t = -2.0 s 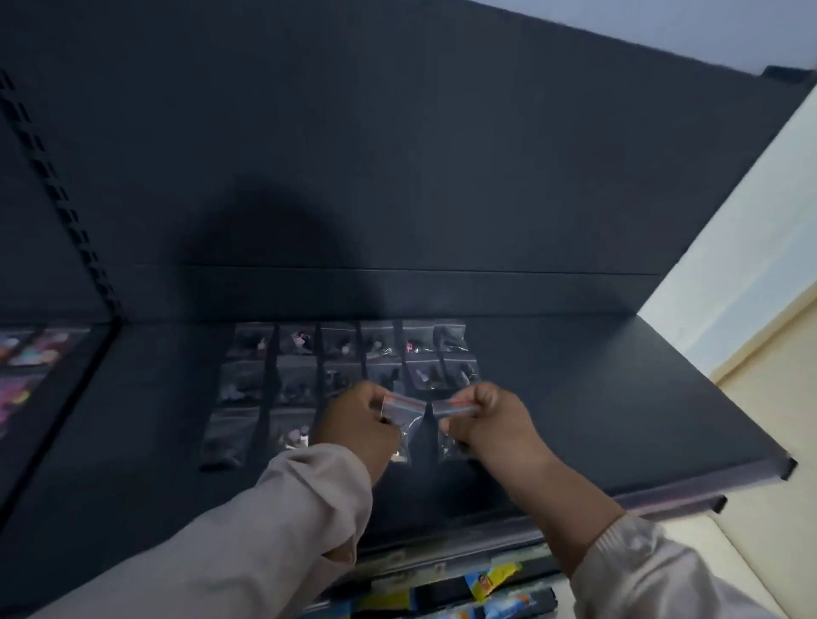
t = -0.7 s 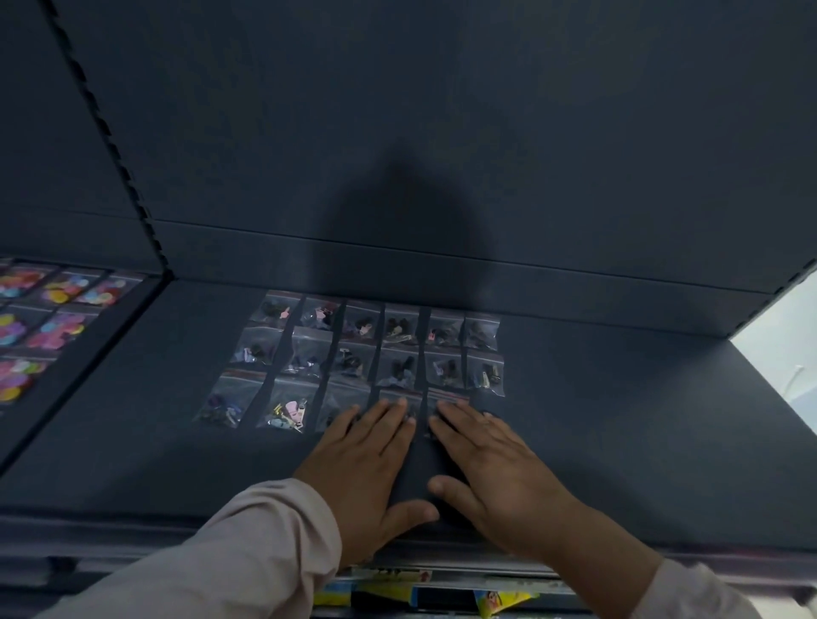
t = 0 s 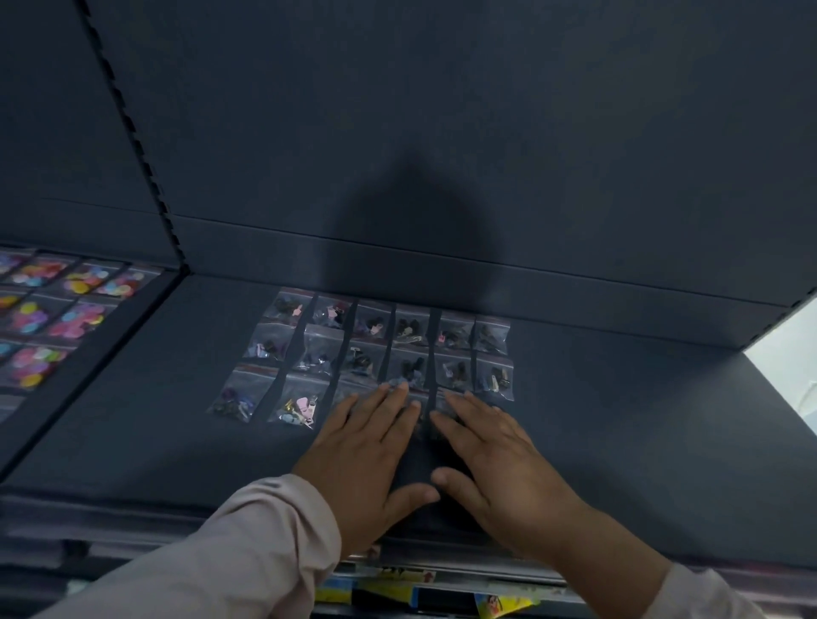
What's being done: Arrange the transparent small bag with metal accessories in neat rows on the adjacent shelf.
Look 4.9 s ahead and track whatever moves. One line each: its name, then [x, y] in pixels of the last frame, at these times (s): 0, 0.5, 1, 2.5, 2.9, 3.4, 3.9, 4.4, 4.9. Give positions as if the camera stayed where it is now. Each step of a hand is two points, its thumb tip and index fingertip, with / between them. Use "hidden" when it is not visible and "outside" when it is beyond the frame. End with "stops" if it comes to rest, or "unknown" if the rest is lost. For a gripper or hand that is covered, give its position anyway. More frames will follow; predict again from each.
small clear bag of blue and metal accessories: hidden hidden hidden outside outside outside outside outside [275, 528]
small clear bag of yellow and metal accessories: hidden hidden hidden outside outside outside outside outside [238, 510]
left hand: [432, 470]/[397, 425] [220, 469]/[210, 412] outside outside outside outside outside outside [264, 524]/[263, 496]
right hand: [436, 471]/[428, 401] [253, 466]/[270, 416] outside outside outside outside outside outside [284, 544]/[289, 549]

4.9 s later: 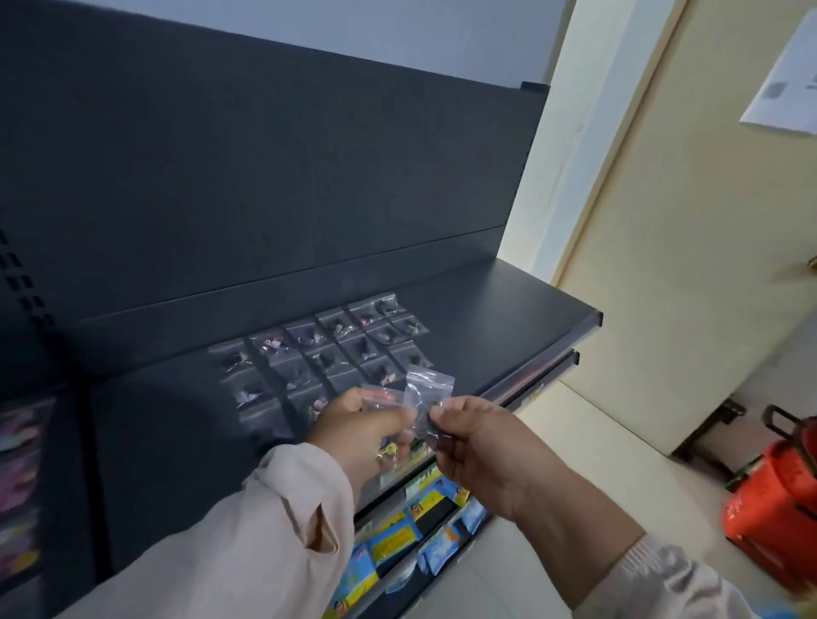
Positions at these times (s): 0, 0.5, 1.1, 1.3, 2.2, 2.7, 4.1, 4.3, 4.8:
small clear bag of blue and metal accessories: [429, 398] [448, 336] [433, 345] stops
small clear bag of yellow and metal accessories: [389, 425] [370, 362] [388, 353] [397, 349] [302, 400] [284, 463] stops
left hand: [410, 417]/[400, 405] [373, 349]/[377, 343] [381, 338]/[387, 334] [389, 329]/[393, 328] [319, 413]/[305, 399] [275, 462]/[264, 446] [203, 480]/[169, 439] [105, 583]/[42, 551] unknown
right hand: [425, 418]/[433, 412] [451, 339]/[458, 333] [441, 346]/[444, 339] [439, 347]/[445, 340] [309, 408]/[318, 396] [288, 453]/[296, 455] [253, 450]/[239, 424] [169, 513]/[143, 447] unknown

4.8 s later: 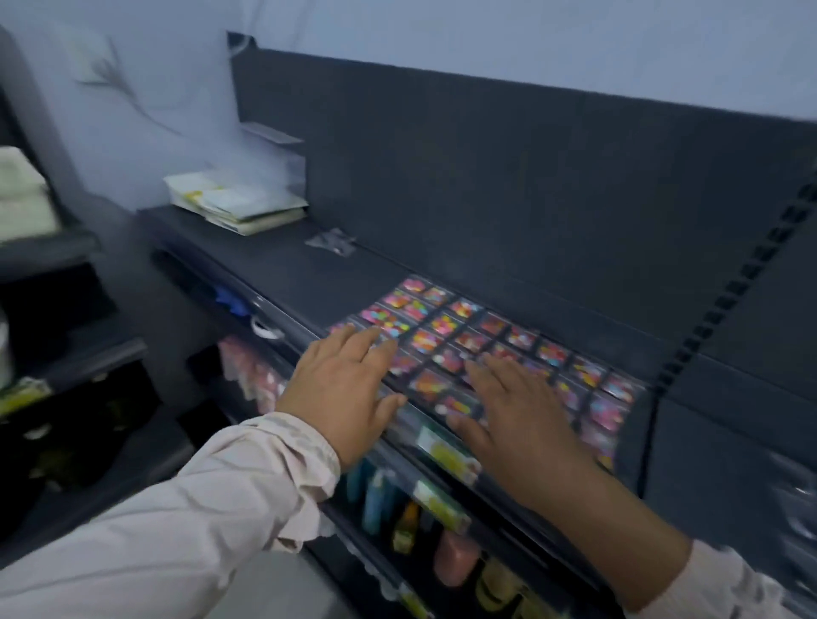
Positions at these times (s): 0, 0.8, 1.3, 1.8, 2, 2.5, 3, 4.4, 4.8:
small clear bag of dark metal accessories: hidden [337, 246] [337, 246] [341, 244] [350, 237] [362, 225] [412, 313] outside outside
small clear bag of dark metal accessories: hidden [331, 233] [331, 233] [335, 229] [335, 230] [345, 210] [396, 282] outside outside
small clear bag of white and metal accessories: hidden [317, 240] [317, 240] [324, 250] [329, 248] [343, 234] [396, 313] [811, 581] outside
left hand: [404, 399]/[393, 345] [264, 233]/[258, 205] [303, 222]/[301, 215] [326, 238]/[343, 230] [329, 239]/[339, 236] [347, 226]/[349, 214] [401, 301]/[406, 285] outside outside
right hand: [448, 404]/[465, 348] [306, 233]/[329, 228] [330, 228]/[343, 236] [346, 243]/[349, 242] [355, 237]/[356, 235] [362, 231]/[366, 221] [412, 308]/[418, 305] outside outside

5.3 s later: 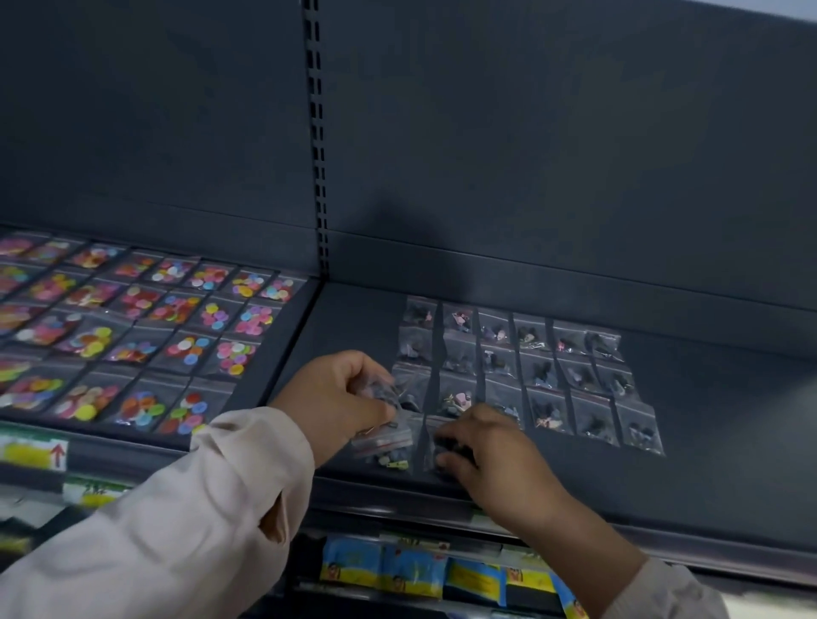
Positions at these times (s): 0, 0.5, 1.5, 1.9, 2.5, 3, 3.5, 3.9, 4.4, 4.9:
small clear bag of dark metal accessories: [443, 448] [464, 457] stops
small clear bag of dark metal accessories: [383, 394] [430, 408] [520, 458] [517, 459] [513, 465] [532, 476] [556, 491] [556, 491] [529, 457] [526, 454]
small clear bag of white and metal accessories: [380, 435] [421, 443] [451, 437] [449, 437] [455, 437] [527, 455] [561, 462] [587, 460] [560, 472] [555, 469]
left hand: [393, 408]/[395, 387] [422, 423]/[437, 403] [459, 436]/[472, 376] [457, 437]/[471, 378] [470, 441]/[477, 367] [531, 464]/[516, 455] [561, 452]/[563, 423] [552, 437]/[555, 427] [547, 521]/[536, 466] [545, 546]/[538, 460]
right hand: [434, 442]/[431, 415] [442, 383]/[426, 414] [526, 437]/[520, 408] [504, 470]/[493, 436] [502, 438]/[494, 428] [534, 449]/[552, 456] [571, 482]/[579, 471] [591, 458]/[598, 462] [571, 463]/[593, 443] [561, 476]/[545, 454]

